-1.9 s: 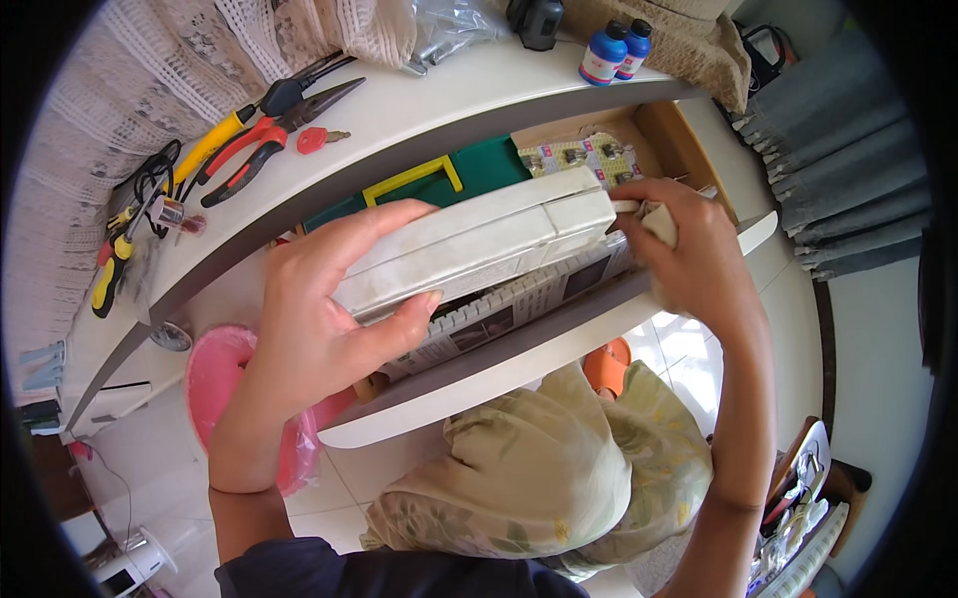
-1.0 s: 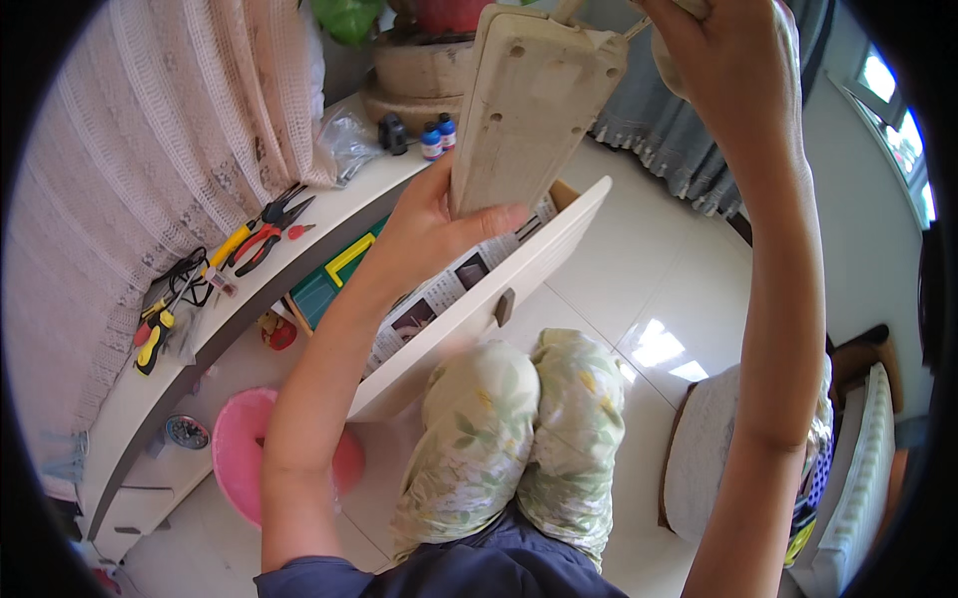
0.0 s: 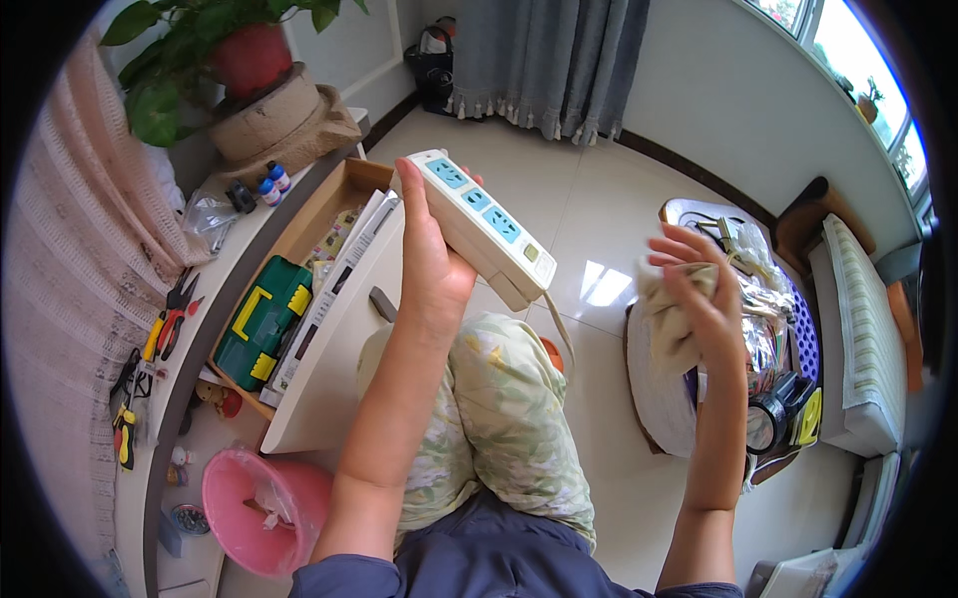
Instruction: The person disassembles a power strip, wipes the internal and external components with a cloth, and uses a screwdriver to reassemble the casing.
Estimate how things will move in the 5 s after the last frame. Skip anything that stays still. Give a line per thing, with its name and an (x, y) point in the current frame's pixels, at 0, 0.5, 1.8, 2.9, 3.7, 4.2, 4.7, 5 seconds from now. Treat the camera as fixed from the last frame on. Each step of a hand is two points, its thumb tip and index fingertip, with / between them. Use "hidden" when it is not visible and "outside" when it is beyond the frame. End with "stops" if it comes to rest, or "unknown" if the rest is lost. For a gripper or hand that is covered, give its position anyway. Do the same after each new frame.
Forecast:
power strip body with blue sockets and cord: (482, 214) (499, 200) (501, 186) (484, 199) (496, 222) (505, 203) (548, 220) (522, 225)
white power strip back cover: (472, 245) (485, 221) (476, 229) (467, 215) (473, 238) (500, 239) (547, 250) (504, 248)
beige cleaning cloth: (674, 314) (578, 307) (609, 287) (577, 297) (579, 310) (591, 298) (607, 281) (611, 275)
left hand: (394, 165)/(440, 161) (449, 184)/(493, 193) (435, 190)/(486, 158) (440, 195)/(476, 175) (399, 210)/(470, 166) (512, 265)/(484, 199) (543, 278)/(532, 207) (452, 219)/(479, 185)
right hand: (669, 261)/(664, 233) (544, 299)/(545, 260) (569, 289)/(573, 238) (547, 304)/(544, 246) (530, 311)/(545, 263) (547, 316)/(574, 232) (562, 282)/(573, 218) (564, 276)/(582, 207)

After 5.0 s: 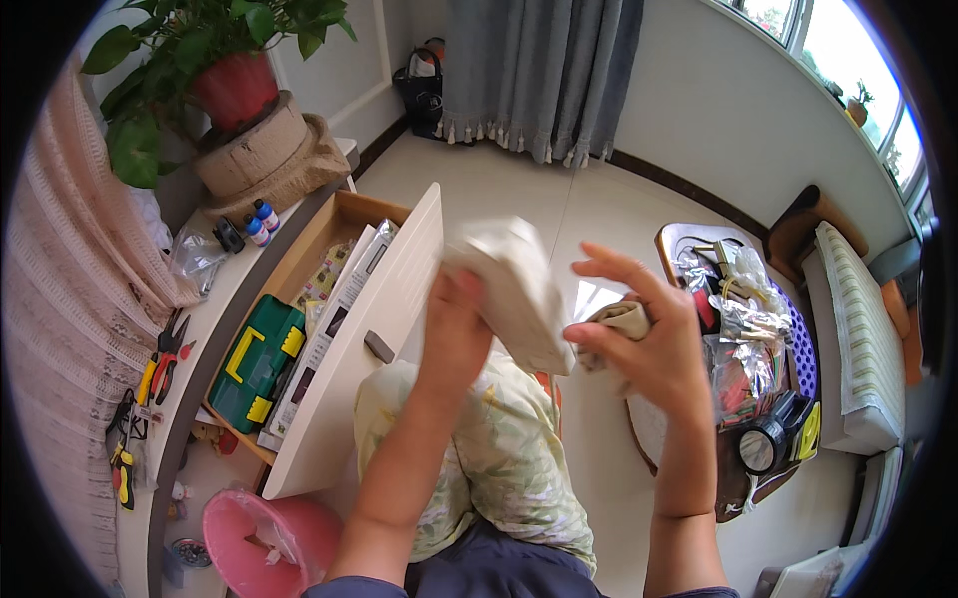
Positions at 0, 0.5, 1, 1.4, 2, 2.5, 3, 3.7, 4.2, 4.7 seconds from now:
power strip body with blue sockets and cord: (524, 277) (437, 277) (438, 277) (464, 268) (488, 253) (475, 251) (488, 256) (538, 298) (554, 327) (545, 305)
white power strip back cover: (506, 302) (424, 295) (423, 298) (437, 286) (435, 267) (434, 249) (447, 254) (507, 267) (531, 286) (517, 287)
beige cleaning cloth: (617, 329) (637, 383) (630, 361) (591, 349) (574, 371) (527, 347) (535, 357) (544, 215) (568, 254) (627, 256)
left hand: (451, 276)/(478, 232) (376, 250)/(399, 226) (384, 253)/(418, 232) (476, 278)/(461, 233) (497, 262)/(495, 224) (477, 270)/(454, 246) (491, 277)/(459, 246) (503, 280)/(538, 257) (519, 298)/(548, 287) (493, 284)/(547, 278)
right hand: (569, 332)/(587, 257) (500, 371)/(536, 337) (511, 344)/(530, 331) (545, 352)/(564, 304) (542, 329)/(539, 334) (521, 349)/(507, 326) (524, 377)/(513, 338) (547, 234)/(551, 210) (562, 281)/(562, 265) (664, 203)/(642, 190)

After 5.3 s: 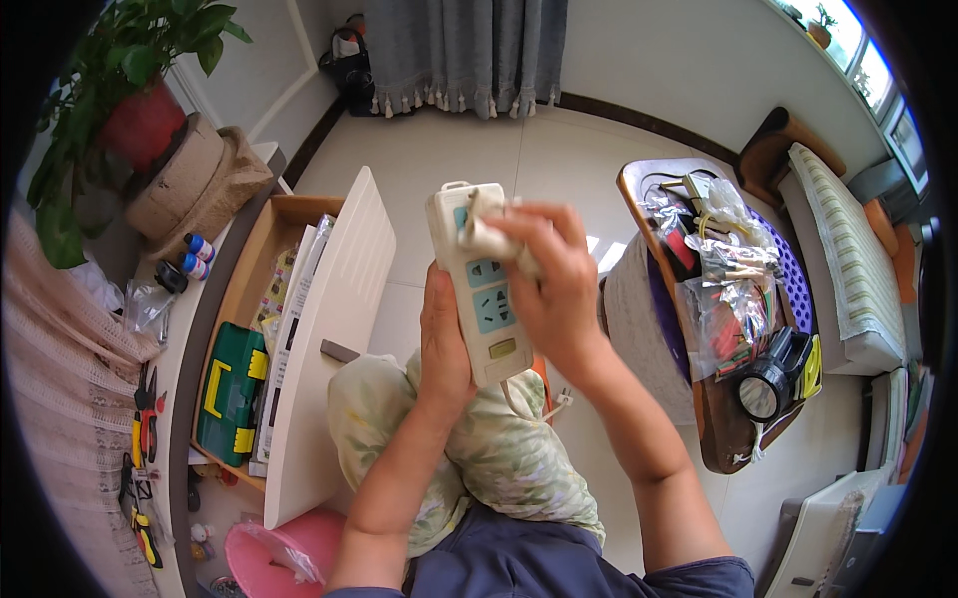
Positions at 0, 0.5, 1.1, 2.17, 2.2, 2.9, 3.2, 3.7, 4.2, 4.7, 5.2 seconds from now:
power strip body with blue sockets and cord: (484, 284) (490, 278) (555, 258) (470, 378) (476, 379) (479, 362) (479, 364) (461, 339) (495, 330) (498, 327) (519, 310)
white power strip back cover: (443, 254) (453, 245) (499, 286) (388, 361) (392, 359) (404, 332) (405, 330) (361, 343) (403, 359) (416, 358) (452, 336)
beige cleaning cloth: (494, 232) (507, 273) (544, 258) (481, 306) (484, 307) (554, 391) (551, 397) (558, 419) (574, 426) (573, 427) (572, 416)
left hand: (429, 274)/(483, 252) (439, 268)/(489, 251) (465, 267)/(502, 257) (331, 352)/(409, 335) (333, 349)/(415, 332) (351, 316)/(424, 305) (356, 310)/(423, 301) (307, 339)/(369, 304) (369, 369)/(422, 334) (386, 373)/(423, 337) (433, 349)/(452, 311)
right hand: (519, 260)/(496, 223) (535, 297)/(512, 264) (542, 244)/(541, 229) (516, 249)/(464, 266) (520, 246)/(467, 264) (514, 370)/(498, 376) (508, 371)/(477, 367) (538, 377)/(491, 379) (561, 373)/(513, 380) (561, 373)/(515, 380) (573, 365)/(523, 366)

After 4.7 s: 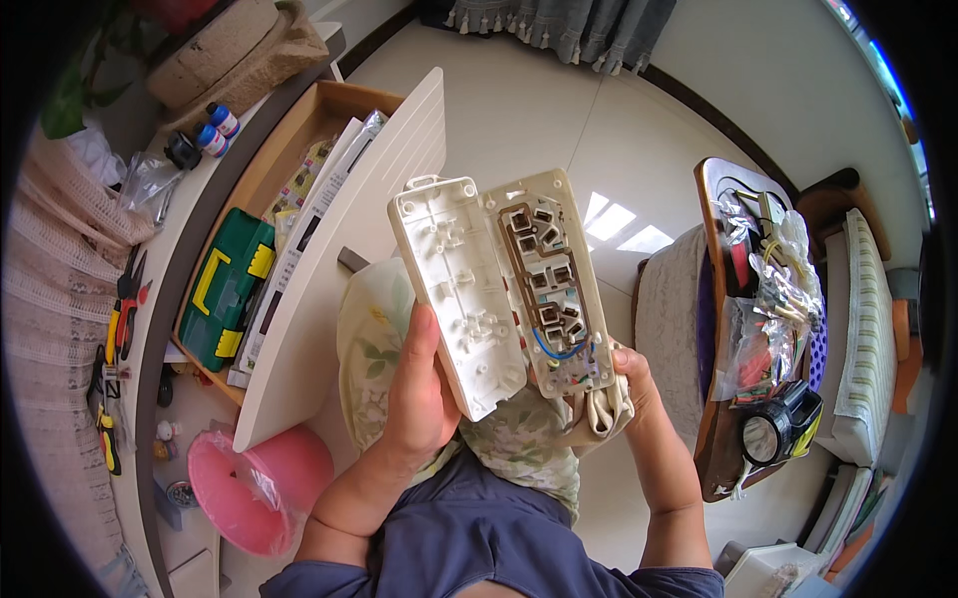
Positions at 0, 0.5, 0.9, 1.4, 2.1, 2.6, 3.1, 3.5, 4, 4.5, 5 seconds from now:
power strip body with blue sockets and cord: (549, 281) (578, 270) (690, 225) (672, 248) (653, 275) (636, 278) (654, 244) (619, 221) (623, 226) (629, 228) (642, 227)
white power strip back cover: (458, 296) (510, 281) (589, 148) (616, 142) (613, 179) (600, 174) (552, 207) (571, 205) (590, 218) (601, 220) (611, 220)
beige cleaning cloth: (597, 414) (601, 403) (659, 341) (666, 375) (660, 394) (659, 392) (652, 379) (635, 340) (633, 343) (631, 343) (633, 334)
left hand: (420, 307)/(470, 272) (488, 293)/(512, 250) (597, 193)/(570, 126) (618, 209)/(582, 113) (611, 246)/(572, 152) (597, 236)/(563, 158) (512, 189)/(566, 200) (559, 218)/(566, 180) (600, 249)/(573, 175) (610, 261)/(573, 171) (626, 292)/(602, 194)
right hand: (605, 353)/(548, 343) (621, 349)/(562, 331) (669, 307)/(663, 257) (695, 338)/(636, 293) (692, 351)/(612, 313) (684, 343)/(602, 310) (680, 343)/(622, 295) (607, 329)/(641, 260) (604, 337)/(633, 262) (604, 335)/(632, 262) (599, 327)/(639, 261)

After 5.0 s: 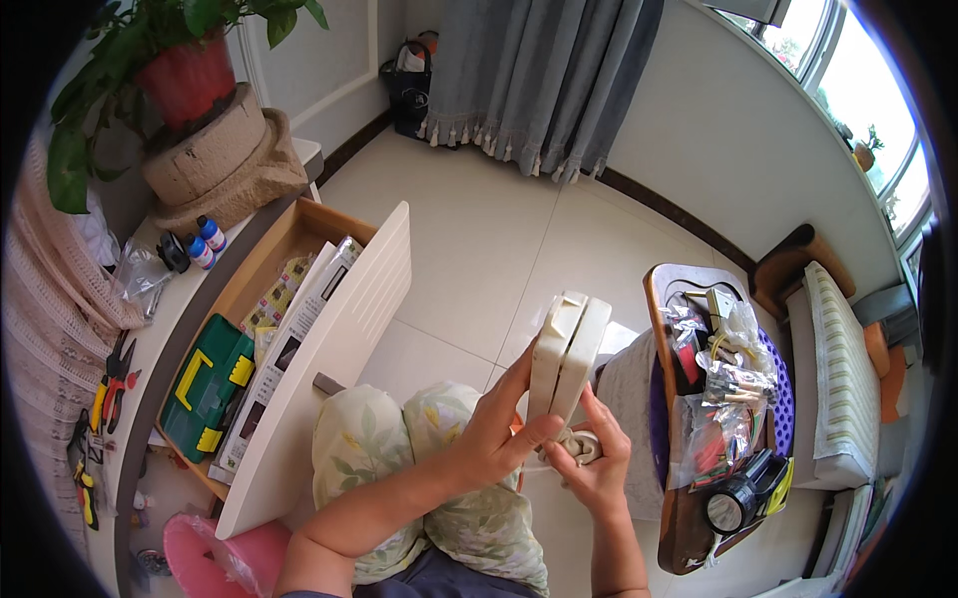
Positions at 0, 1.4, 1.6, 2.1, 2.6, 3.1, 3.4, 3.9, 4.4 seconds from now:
power strip body with blue sockets and cord: (581, 359) (583, 417) (581, 425) (573, 428) (574, 427) (405, 327) (361, 331) (359, 345) (351, 356)
white power strip back cover: (552, 356) (562, 397) (561, 404) (553, 406) (554, 405) (418, 290) (381, 311) (373, 322) (365, 328)
beige cleaning cloth: (578, 448) (636, 402) (635, 408) (624, 424) (612, 436) (589, 425) (511, 438) (554, 458) (550, 450)
left hand: (561, 423)/(543, 337) (554, 432)/(565, 363) (556, 438)/(564, 366) (554, 431)/(557, 366) (552, 425)/(558, 363) (344, 329)/(374, 247) (299, 308)/(340, 262) (274, 312)/(340, 281) (314, 321)/(379, 310)
right hand: (547, 444)/(581, 385) (594, 435)/(592, 350) (589, 441)/(590, 360) (580, 450)/(583, 364) (592, 432)/(583, 363) (571, 407)/(570, 367) (464, 436)/(500, 375) (440, 424)/(473, 387) (440, 423)/(469, 384)

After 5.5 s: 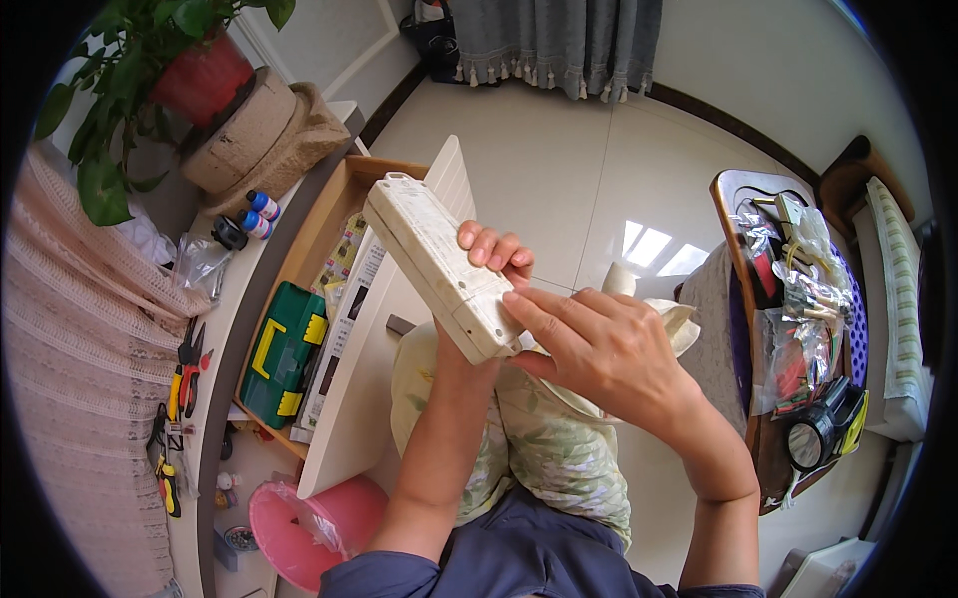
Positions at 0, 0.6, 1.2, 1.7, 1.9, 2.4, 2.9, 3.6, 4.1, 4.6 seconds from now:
power strip body with blue sockets and cord: (425, 287) (447, 278) (426, 289) (421, 289) (430, 288) (453, 269) (461, 270) (467, 276) (453, 285) (525, 299)
white power strip back cover: (448, 265) (465, 258) (450, 268) (445, 266) (454, 262) (473, 242) (477, 241) (494, 260) (488, 273) (525, 201)
beige cleaning cloth: (656, 317) (652, 297) (626, 309) (634, 314) (636, 316) (593, 327) (597, 307) (608, 343) (627, 291) (521, 253)
left hand: (439, 242)/(461, 242) (453, 248)/(475, 247) (456, 235)/(476, 239) (451, 242)/(478, 227) (437, 256)/(482, 219) (460, 243)/(496, 226) (462, 248)/(503, 234) (479, 243)/(512, 236) (480, 243)/(518, 244) (474, 238)/(532, 213)
right hand: (533, 354)/(526, 301) (533, 322)/(527, 279) (533, 369)/(527, 325) (543, 364)/(529, 326) (553, 362)/(536, 321) (575, 312)/(559, 288) (561, 274)/(552, 266) (586, 356)/(565, 320) (596, 265)/(616, 261) (534, 282)/(502, 258)

